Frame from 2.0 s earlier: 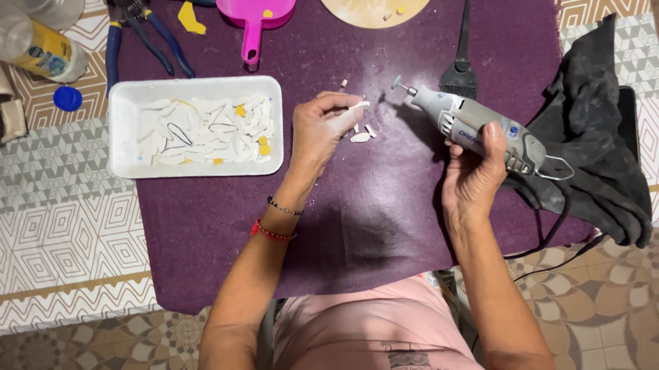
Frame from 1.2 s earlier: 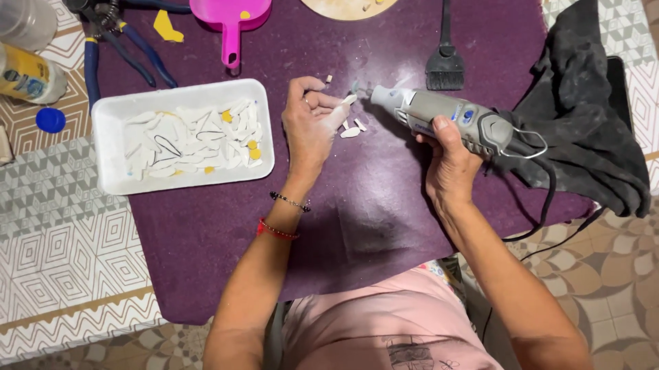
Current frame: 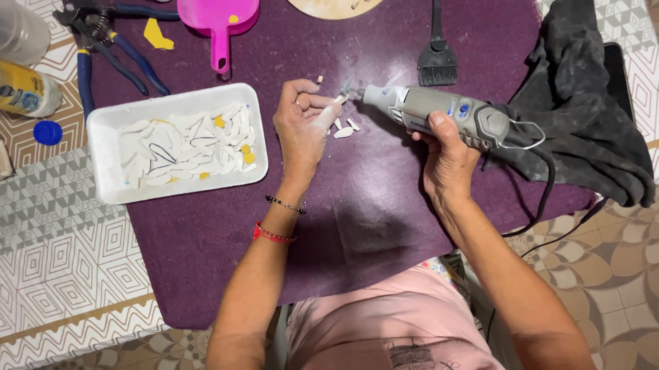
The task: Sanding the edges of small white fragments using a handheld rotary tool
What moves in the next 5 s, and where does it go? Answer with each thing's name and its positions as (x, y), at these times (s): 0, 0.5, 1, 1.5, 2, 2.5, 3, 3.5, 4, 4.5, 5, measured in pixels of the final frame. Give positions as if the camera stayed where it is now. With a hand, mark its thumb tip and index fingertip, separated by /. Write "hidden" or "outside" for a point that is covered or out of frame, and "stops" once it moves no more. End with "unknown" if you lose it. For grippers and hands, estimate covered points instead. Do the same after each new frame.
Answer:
left hand: (339, 108)/(316, 89) (339, 108)/(316, 89) (338, 107)/(315, 89) (337, 108)/(313, 88) (339, 108)/(311, 87) (340, 109)/(311, 88) (339, 107)/(311, 88) (339, 106)/(311, 87) (337, 103)/(318, 82) (347, 111)/(343, 98) (348, 111)/(344, 101)
right hand: (430, 115)/(443, 111) (430, 113)/(446, 108) (432, 111)/(446, 109) (430, 112)/(446, 107) (426, 112)/(444, 107) (426, 113)/(444, 107) (427, 112)/(445, 107) (430, 112)/(443, 109) (436, 109)/(448, 107) (455, 107)/(448, 105) (444, 111)/(441, 110)

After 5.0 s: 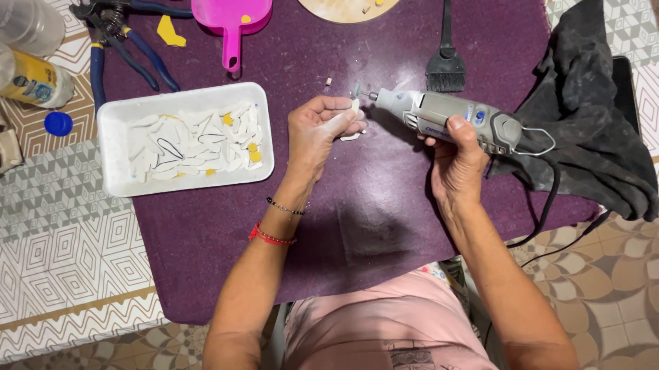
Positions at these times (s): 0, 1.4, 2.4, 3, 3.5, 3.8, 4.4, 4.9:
left hand: (356, 113)/(351, 103) (354, 111)/(348, 101) (355, 112)/(350, 102) (351, 110)/(348, 100) (346, 107)/(343, 87) (343, 104)/(344, 85) (353, 112)/(346, 102) (354, 111)/(347, 106)
right hand: (451, 116)/(448, 115) (449, 116)/(451, 113) (449, 116)/(449, 114) (450, 117)/(452, 114) (465, 113)/(459, 110) (462, 114)/(457, 114) (450, 118)/(447, 117) (445, 121)/(445, 114)

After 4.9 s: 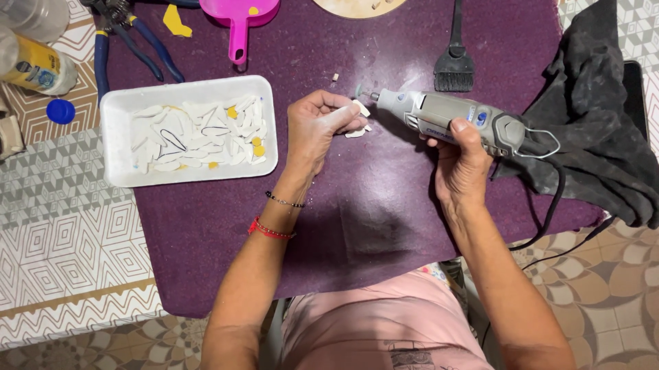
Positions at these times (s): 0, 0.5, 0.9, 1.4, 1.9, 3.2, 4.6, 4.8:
small white fragment: (361, 108) (361, 108) (360, 108) (359, 106) (353, 102) (345, 98) (352, 100) (352, 100)
left hand: (361, 108)/(354, 103) (361, 109)/(354, 104) (360, 108)/(353, 103) (358, 106)/(352, 101) (353, 102)/(346, 99) (345, 98)/(336, 96) (349, 105)/(343, 98) (351, 105)/(345, 98)

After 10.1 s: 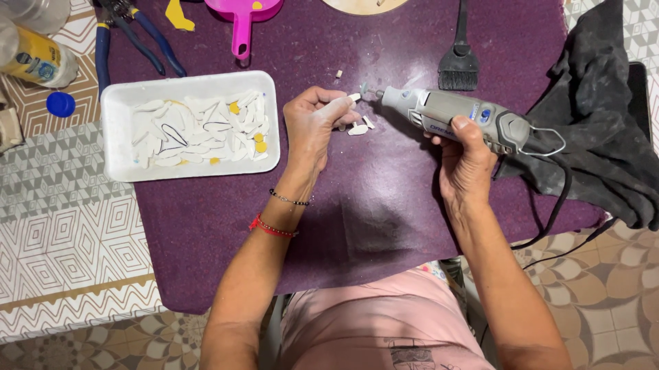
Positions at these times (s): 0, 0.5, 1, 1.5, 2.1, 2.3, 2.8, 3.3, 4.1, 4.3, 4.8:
left hand: (351, 103)/(346, 95) (357, 103)/(353, 78) (361, 103)/(357, 96) (363, 105)/(359, 97) (363, 104)/(358, 96) (363, 104)/(358, 96) (356, 100)/(355, 86) (360, 101)/(359, 84) (362, 106)/(337, 90) stops
right hand: (454, 117)/(455, 116) (481, 111)/(473, 107) (467, 116)/(463, 114) (461, 117)/(461, 114) (462, 118)/(459, 117) (462, 117)/(459, 116) (477, 114)/(471, 109) (466, 116)/(461, 111) (457, 118)/(452, 115) stops

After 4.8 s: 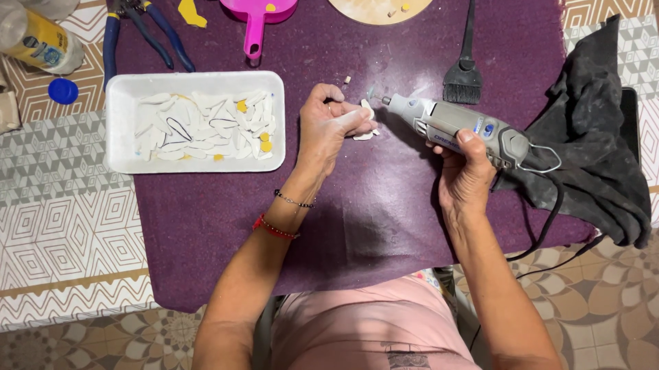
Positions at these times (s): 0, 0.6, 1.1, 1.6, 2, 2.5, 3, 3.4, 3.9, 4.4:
gray rotary tool: (460, 127) (460, 128) (461, 127) (466, 126) (462, 127) (462, 128) (460, 129) (462, 126) (476, 121) (476, 121)
small white fragment: (367, 108) (367, 109) (366, 107) (368, 108) (366, 106) (361, 102) (359, 99) (359, 100) (363, 94) (363, 91)
left hand: (369, 111)/(343, 95) (370, 112)/(342, 96) (367, 111)/(342, 94) (363, 103)/(362, 95) (361, 102)/(358, 94) (354, 98)/(353, 91) (351, 97)/(349, 90) (353, 97)/(350, 89) (364, 102)/(354, 87) (364, 100)/(359, 86)
right hand: (461, 130)/(458, 128) (460, 132)/(460, 128) (462, 133)/(462, 130) (469, 131)/(463, 126) (463, 134)/(458, 128) (464, 133)/(461, 127) (462, 135)/(461, 126) (463, 129)/(462, 128) (487, 125)/(480, 120) (486, 124)/(479, 119)

